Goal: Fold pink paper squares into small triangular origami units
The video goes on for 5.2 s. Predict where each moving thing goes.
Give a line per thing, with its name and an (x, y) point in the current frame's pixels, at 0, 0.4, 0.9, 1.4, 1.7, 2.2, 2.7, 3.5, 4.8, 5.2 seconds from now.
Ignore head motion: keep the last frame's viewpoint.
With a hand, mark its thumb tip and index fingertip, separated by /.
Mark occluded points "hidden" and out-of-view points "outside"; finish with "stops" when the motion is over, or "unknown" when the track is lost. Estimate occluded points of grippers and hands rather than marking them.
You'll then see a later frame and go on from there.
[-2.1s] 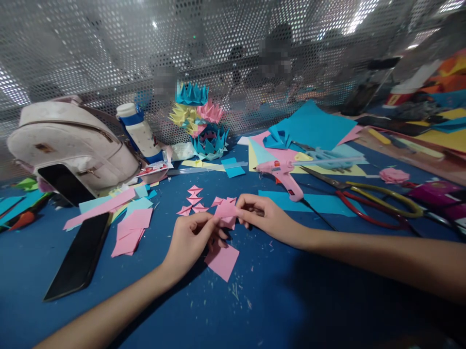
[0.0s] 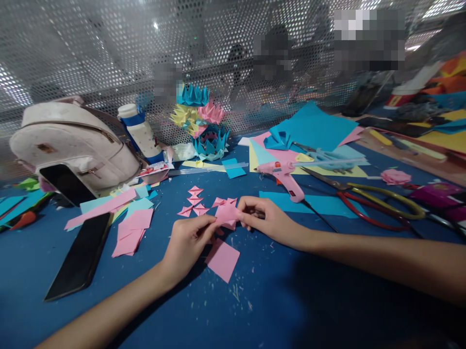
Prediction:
pink origami paper square: (228, 215) (227, 215) (229, 218) (234, 224) (231, 220) (232, 233) (225, 247) (213, 232) (231, 258) (237, 258)
left hand: (220, 223)/(221, 229) (224, 217)/(228, 234) (230, 227)/(232, 246) (230, 231)/(226, 238) (228, 229)/(228, 242) (231, 226)/(226, 239) (231, 240)/(224, 248) (211, 222)/(217, 232) (225, 249)/(223, 262) (228, 278)/(238, 265)
right hand: (231, 218)/(242, 221) (232, 215)/(242, 220) (230, 223)/(242, 230) (232, 222)/(244, 229) (232, 221)/(236, 226) (231, 241)/(222, 223) (231, 249)/(217, 236) (218, 241)/(203, 223) (239, 252)/(230, 241) (241, 247)/(236, 244)

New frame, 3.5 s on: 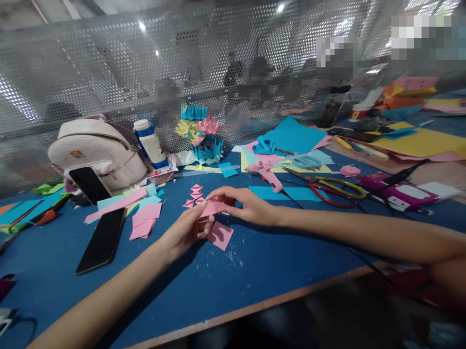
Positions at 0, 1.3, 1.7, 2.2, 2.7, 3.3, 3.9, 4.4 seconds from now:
pink origami paper square: (213, 208) (227, 229) (231, 230) (228, 227) (229, 228) (229, 228) (225, 228) (225, 231)
left hand: (211, 203)/(216, 212) (222, 222)/(221, 233) (224, 239)/(232, 235) (220, 241)/(229, 234) (220, 241)/(229, 235) (220, 242)/(229, 233) (216, 238)/(229, 229) (215, 238)/(229, 229)
right hand: (217, 210)/(206, 200) (232, 223)/(225, 217) (235, 224)/(230, 222) (232, 221)/(231, 224) (234, 223)/(231, 227) (234, 221)/(232, 227) (235, 223)/(233, 228) (230, 224)/(227, 228)

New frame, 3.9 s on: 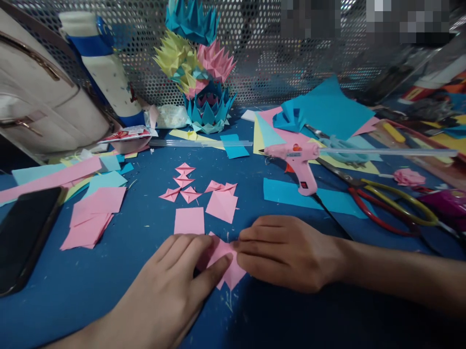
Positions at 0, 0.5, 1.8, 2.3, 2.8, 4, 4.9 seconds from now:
pink origami paper square: (226, 260) (224, 265) (230, 270) (231, 272) (247, 304) (251, 295) (247, 283)
left hand: (208, 274)/(231, 256) (207, 274)/(231, 256) (217, 291)/(239, 279) (214, 286)/(235, 277) (225, 317)/(243, 300) (229, 343)/(252, 317) (220, 314)/(239, 286)
right hand: (248, 265)/(239, 262) (238, 263)/(229, 258) (231, 262)/(233, 246) (233, 264)/(233, 249) (231, 257)/(233, 259) (241, 270)/(242, 276) (252, 268)/(237, 269)

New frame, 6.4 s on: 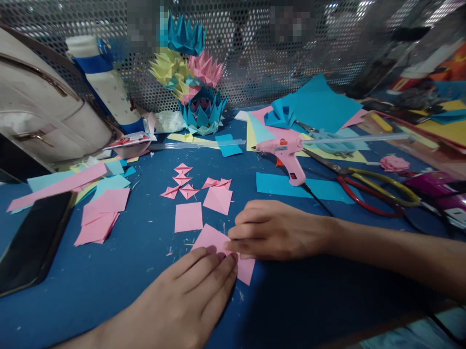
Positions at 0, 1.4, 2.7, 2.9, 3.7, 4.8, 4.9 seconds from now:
pink origami paper square: (242, 264) (245, 247) stops
left hand: (224, 302)/(241, 272) (217, 282)/(241, 256) (217, 279)/(241, 254) (218, 279)/(240, 252) (219, 281)/(246, 256) (213, 275)/(241, 259) (213, 272)/(241, 258)
right hand: (239, 251)/(230, 249) (237, 233)/(239, 230) (254, 241)/(246, 248) (254, 243)/(247, 250) (255, 245)/(244, 248) (241, 237)/(244, 232) (243, 241)/(245, 234)

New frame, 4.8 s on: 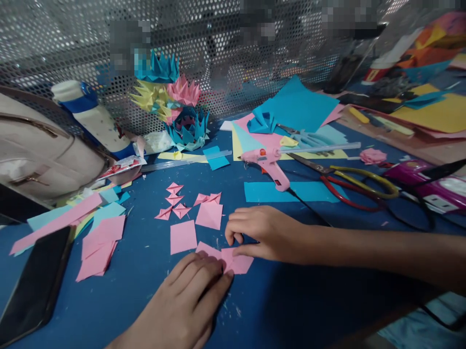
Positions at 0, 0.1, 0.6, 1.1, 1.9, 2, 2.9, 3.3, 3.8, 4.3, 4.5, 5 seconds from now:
pink origami paper square: (237, 261) (237, 260) (236, 260) (236, 260) (232, 259) (233, 258) (219, 298) (211, 287) (211, 283) stops
left hand: (207, 295)/(233, 274) (207, 292)/(233, 274) (218, 301)/(236, 276) (222, 300)/(237, 283) (217, 305)/(232, 287) (218, 308)/(234, 287) outside outside/(223, 317) (202, 346)/(223, 314) (200, 347)/(223, 311) (199, 348)/(223, 312) (200, 348)/(225, 304)
right hand: (232, 252)/(234, 246) (234, 255)/(235, 248) (231, 257)/(227, 250) (229, 255)/(219, 250) (229, 268)/(221, 254) (231, 267)/(222, 253) (214, 294)/(213, 287) (208, 279)/(205, 278) (209, 261)/(200, 258) (210, 259)/(199, 261) (214, 260)/(202, 257) (215, 270)/(214, 272)

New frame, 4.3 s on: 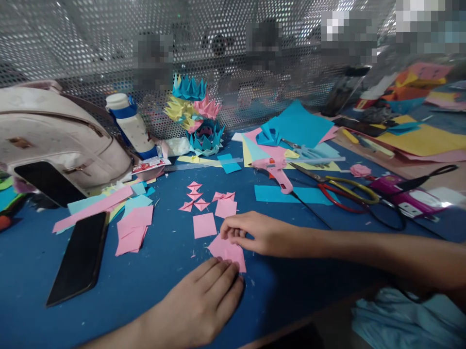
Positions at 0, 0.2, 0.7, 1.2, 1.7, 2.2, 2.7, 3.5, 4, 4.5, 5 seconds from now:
left hand: (230, 299)/(244, 279) (230, 299)/(244, 279) (232, 296)/(245, 275) (231, 287)/(244, 272) (230, 287)/(244, 272) (225, 286)/(240, 267) (226, 281)/(239, 262) (229, 287)/(237, 261) (224, 280)/(238, 263) (228, 287)/(239, 275) (221, 276)/(234, 260)
right hand: (234, 239)/(224, 241) (236, 241)/(227, 239) (237, 249)/(236, 251) (242, 251)/(232, 254) (243, 249)/(237, 253) (252, 251)/(240, 257) (246, 259)/(239, 255) (246, 255)/(242, 252) (251, 260)/(257, 257) (246, 270)/(243, 264) (247, 257)/(244, 260)

